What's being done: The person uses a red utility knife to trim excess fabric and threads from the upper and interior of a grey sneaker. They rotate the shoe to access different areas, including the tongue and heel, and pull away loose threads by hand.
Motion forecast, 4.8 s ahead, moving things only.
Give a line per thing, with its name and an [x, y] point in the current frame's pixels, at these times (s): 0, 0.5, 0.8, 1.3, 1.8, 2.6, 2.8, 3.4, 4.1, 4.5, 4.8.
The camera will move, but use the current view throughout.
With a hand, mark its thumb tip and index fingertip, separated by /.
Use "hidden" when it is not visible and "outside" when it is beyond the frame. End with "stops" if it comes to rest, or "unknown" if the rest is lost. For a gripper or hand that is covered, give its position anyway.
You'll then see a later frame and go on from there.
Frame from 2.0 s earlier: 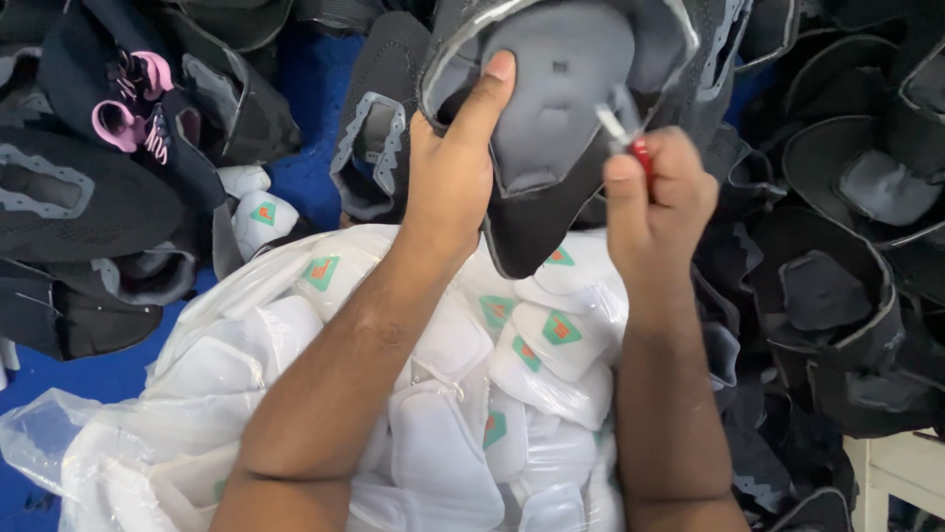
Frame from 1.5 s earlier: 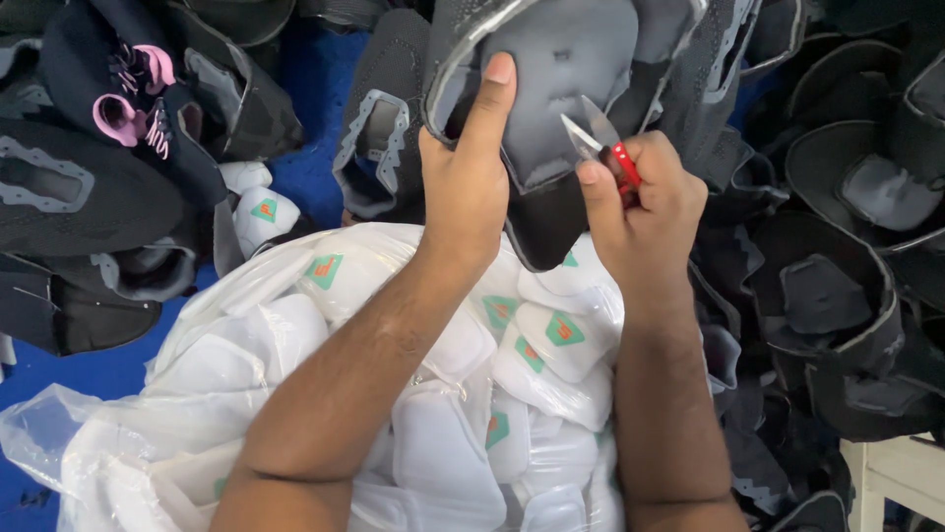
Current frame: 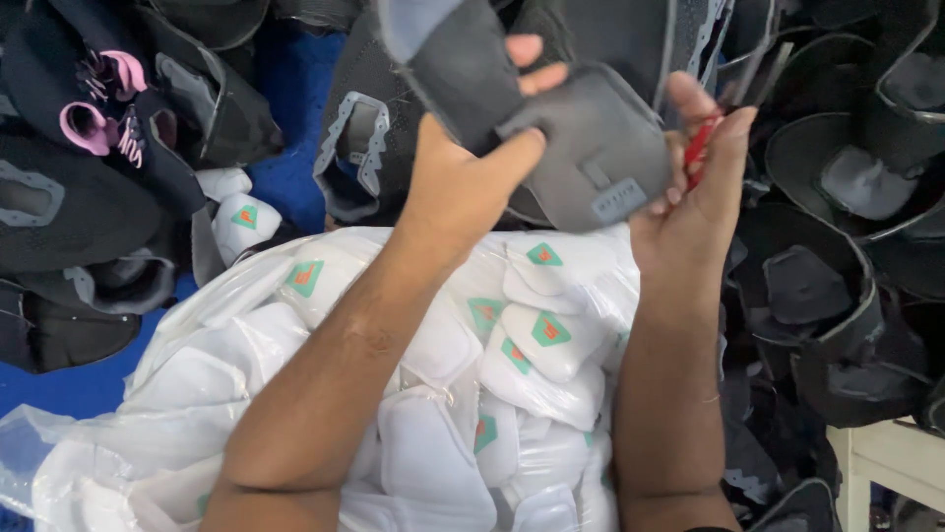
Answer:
red-handled thread snips: [718, 121] [709, 141] [699, 146] [721, 150] [647, 132] [756, 129] [736, 148] [816, 137] [751, 137] [696, 122] [642, 184]
grey knit sneaker upper: [554, 81] [530, 71] [547, 81] [587, 61] [618, 69] [600, 74] [624, 224] hidden hidden hidden hidden
grey knit sneaker upper: [712, 37] [712, 37] [712, 37] [712, 37] [712, 37] [712, 37] [712, 37] [712, 37] [725, 37] [693, 17] [621, 38]
left hand: [535, 143]/[534, 58] [537, 111]/[510, 45] [540, 124]/[517, 42] [552, 139]/[549, 94] [562, 149]/[573, 106] [510, 92]/[497, 20] [546, 156]/[564, 113] [381, 0]/outside [496, 97]/[480, 76] [506, 110]/[501, 88] [614, 244]/[593, 41]
right hand: [746, 114]/[681, 93] [634, 134]/[657, 102] [635, 133]/[654, 132] [653, 126]/[675, 119] [616, 132]/[627, 136] [756, 114]/[709, 99] [777, 113]/[733, 110] [819, 120]/[772, 131] [716, 106]/[731, 91] [667, 123]/[685, 99] [600, 172]/[605, 149]

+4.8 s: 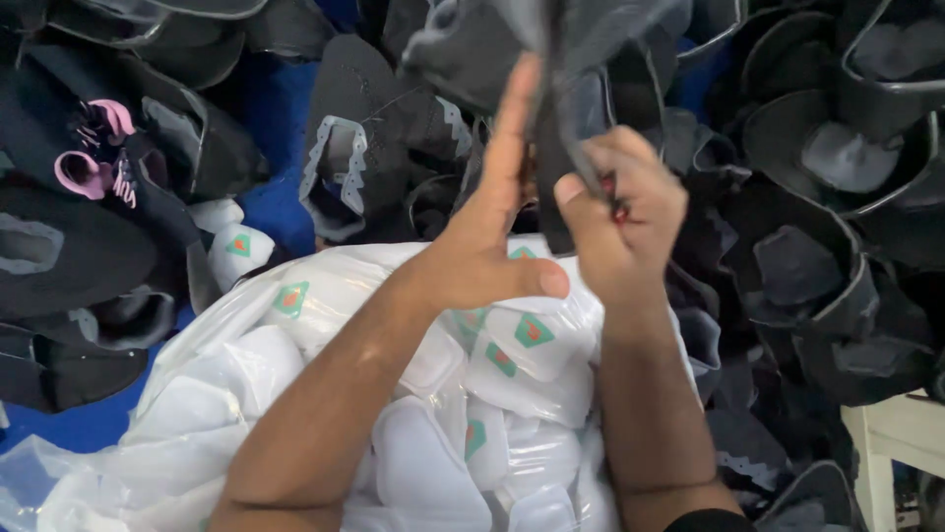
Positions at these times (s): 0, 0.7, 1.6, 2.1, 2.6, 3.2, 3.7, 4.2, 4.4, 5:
red-handled thread snips: [607, 192] [621, 129] [709, 146] [678, 139] [602, 131] [624, 133] [525, 174] [522, 180] [542, 170] [525, 173]
grey knit sneaker upper: [554, 66] [433, 67] [531, 90] [523, 78] [431, 70] [467, 89] [467, 104] [468, 109] [472, 115] [443, 104]
left hand: [569, 257]/[539, 66] [392, 102]/[426, 85] [459, 167]/[481, 117] [461, 146]/[483, 112] [415, 106]/[429, 105] [416, 106]/[431, 90] [418, 95]/[447, 137] [439, 106]/[455, 116] [442, 106]/[460, 136] [392, 95]/[420, 123]
right hand: [566, 184]/[568, 162] [637, 142]/[626, 148] [648, 146]/[649, 173] [628, 135]/[658, 121] [574, 132]/[606, 141] [606, 153]/[609, 169] [502, 186]/[532, 185] [502, 196]/[523, 189] [542, 193]/[537, 186] [537, 191]/[532, 201]

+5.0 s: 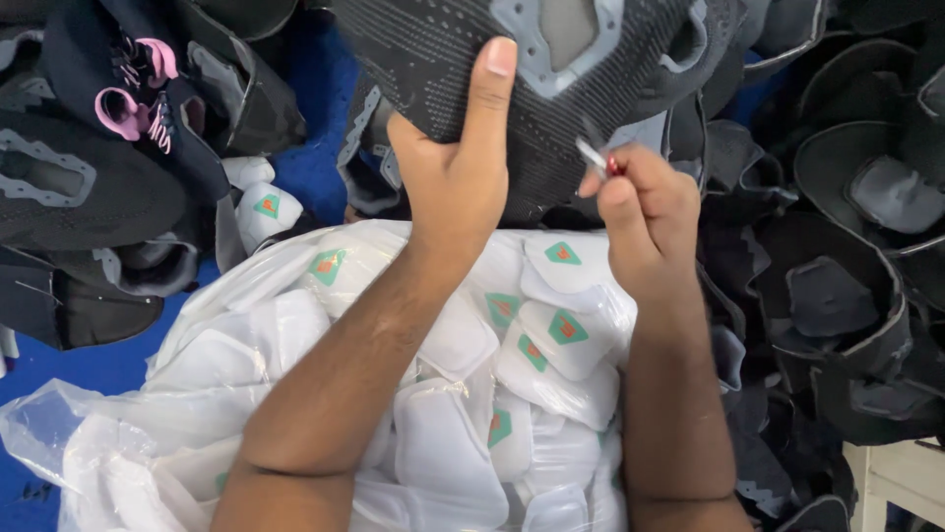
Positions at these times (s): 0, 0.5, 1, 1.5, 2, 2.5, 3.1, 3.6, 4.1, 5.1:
red-handled thread snips: [602, 160] [624, 154] [667, 139] [631, 151] [679, 182] [709, 140] [626, 146] [827, 147] [752, 126] [754, 128]
grey knit sneaker upper: [539, 74] [586, 83] [571, 82] [597, 89] [591, 77] [572, 78] [600, 87] [680, 109] [613, 162] [571, 173]
left hand: [495, 56]/[513, 92] [553, 80]/[567, 98] [524, 65]/[540, 111] [548, 85]/[569, 104] [567, 103]/[574, 118] [513, 61]/[535, 93] [535, 74]/[558, 84] [600, 170]/[601, 144] [535, 108]/[588, 96] [493, 104]/[557, 112]
right hand: [618, 178]/[599, 190] [590, 165]/[613, 167] [678, 169]/[640, 187] [622, 165]/[631, 188] [588, 170]/[651, 137] [742, 199]/[682, 168] [602, 161]/[625, 188] [832, 142]/[763, 111] [726, 130]/[676, 97] [652, 130]/[636, 123]

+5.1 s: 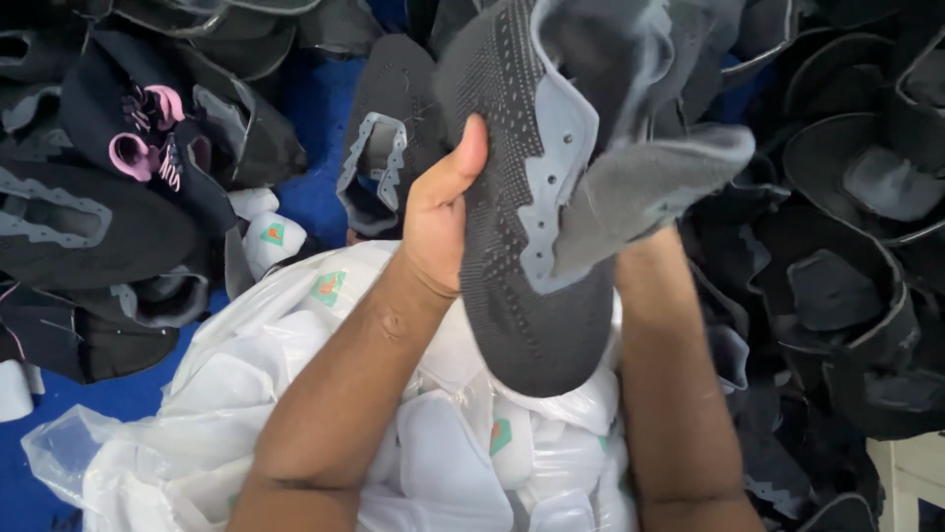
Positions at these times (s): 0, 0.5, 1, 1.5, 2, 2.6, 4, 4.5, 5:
red-handled thread snips: [722, 132] [722, 133] [660, 173] [648, 181] [643, 152] [733, 203] [721, 116] [664, 154] [662, 159]
grey knit sneaker upper: [554, 185] [500, 172] [461, 198] [471, 207] [476, 194] [507, 137] [523, 178] [509, 178] [512, 186]
left hand: [467, 125]/[529, 129] [374, 60]/[456, 51] [324, 41]/[470, 25] [374, 48]/[509, 36] [375, 65]/[486, 51] [469, 168]/[517, 135] [419, 116]/[504, 61] [393, 96]/[484, 58] [409, 106]/[498, 66]
right hand: [633, 137]/[619, 131] [704, 168]/[701, 159] [620, 180]/[661, 173] [611, 201]/[653, 186] [634, 168]/[649, 173] [651, 178]/[703, 146] [727, 152]/[676, 173] [622, 166]/[665, 155] [621, 165]/[655, 163]

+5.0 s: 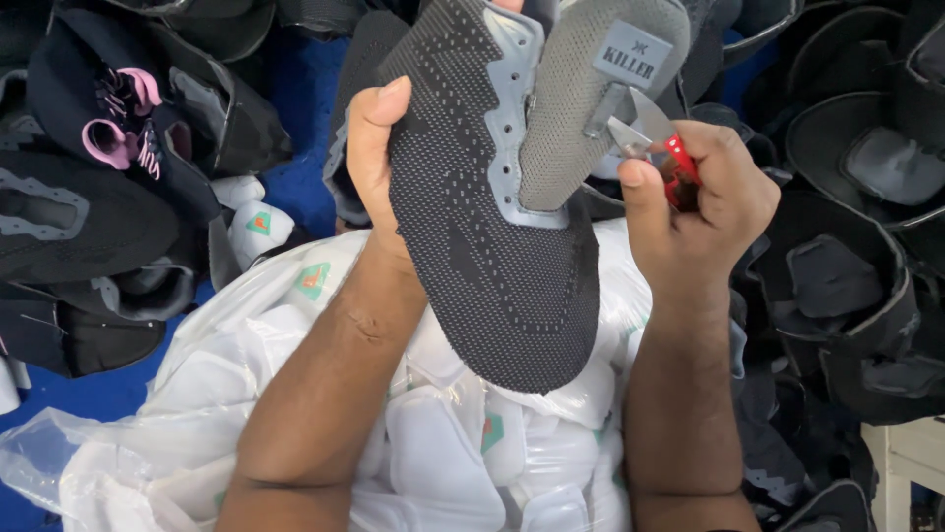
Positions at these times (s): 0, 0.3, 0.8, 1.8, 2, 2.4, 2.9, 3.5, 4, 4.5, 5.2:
red-handled thread snips: [663, 148] [659, 155] [655, 160] [638, 173] [635, 177] [642, 176] [640, 179] [641, 181] [649, 183] [685, 136] [695, 156]
grey knit sneaker upper: [505, 177] [507, 200] [517, 149] [523, 153] [525, 153] [526, 153] [521, 155] [522, 156] [530, 172] [512, 140] [493, 158]
left hand: [395, 94]/[488, 51] [407, 84]/[511, 10] [522, 159]/[513, 31] [547, 160]/[519, 36] [549, 159]/[529, 38] [554, 166]/[531, 43] [549, 166]/[518, 37] [548, 166]/[521, 37] [554, 162]/[546, 40] [562, 166]/[518, 41] [513, 137]/[493, 36]
right hand: [620, 155]/[656, 152] [622, 172]/[657, 169] [617, 159]/[657, 164] [599, 184]/[636, 176] [596, 191]/[635, 179] [601, 190]/[636, 181] [603, 191]/[637, 183] [604, 193]/[634, 182] [613, 196]/[642, 185] [691, 160]/[671, 181] [746, 193]/[731, 169]

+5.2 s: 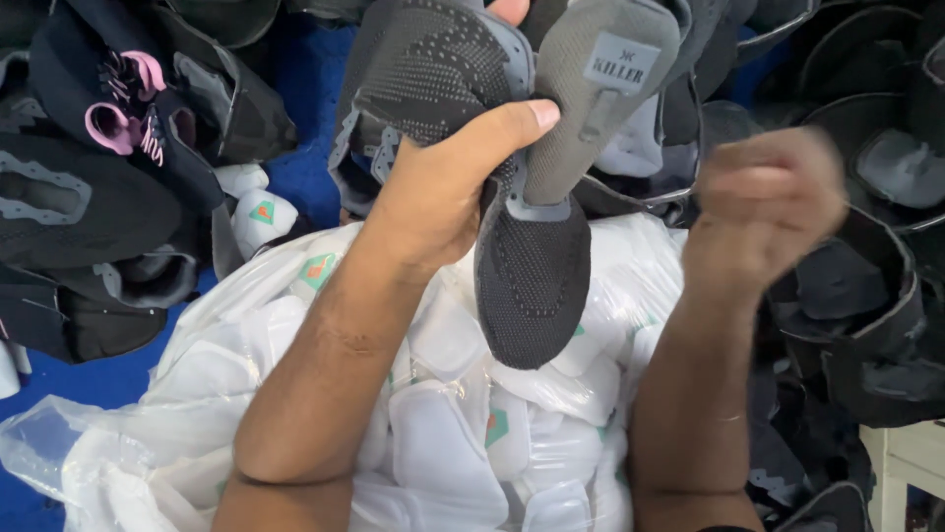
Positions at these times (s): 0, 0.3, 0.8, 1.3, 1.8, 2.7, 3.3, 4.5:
red-handled thread snips: [726, 146] [730, 156] [867, 127] [862, 120] [876, 127] [934, 143] [804, 109] [610, 135]
grey knit sneaker upper: [517, 140] [554, 162] [675, 147] [675, 202] [664, 133] [726, 115] [546, 63] [534, 69]
left hand: [541, 119]/[524, 11] [537, 135]/[571, 106] [547, 130]/outside [600, 169]/[589, 122] [556, 86]/[523, 32] [475, 50]/[427, 6] [556, 111]/[560, 85] [505, 68]/[512, 36]
right hand: [779, 186]/[761, 161] [707, 152]/[715, 93] [841, 115]/[761, 67] [845, 112]/[735, 81] [843, 132]/[772, 76] [917, 139]/[862, 66] [765, 93]/[745, 55] [581, 145]/[615, 153]

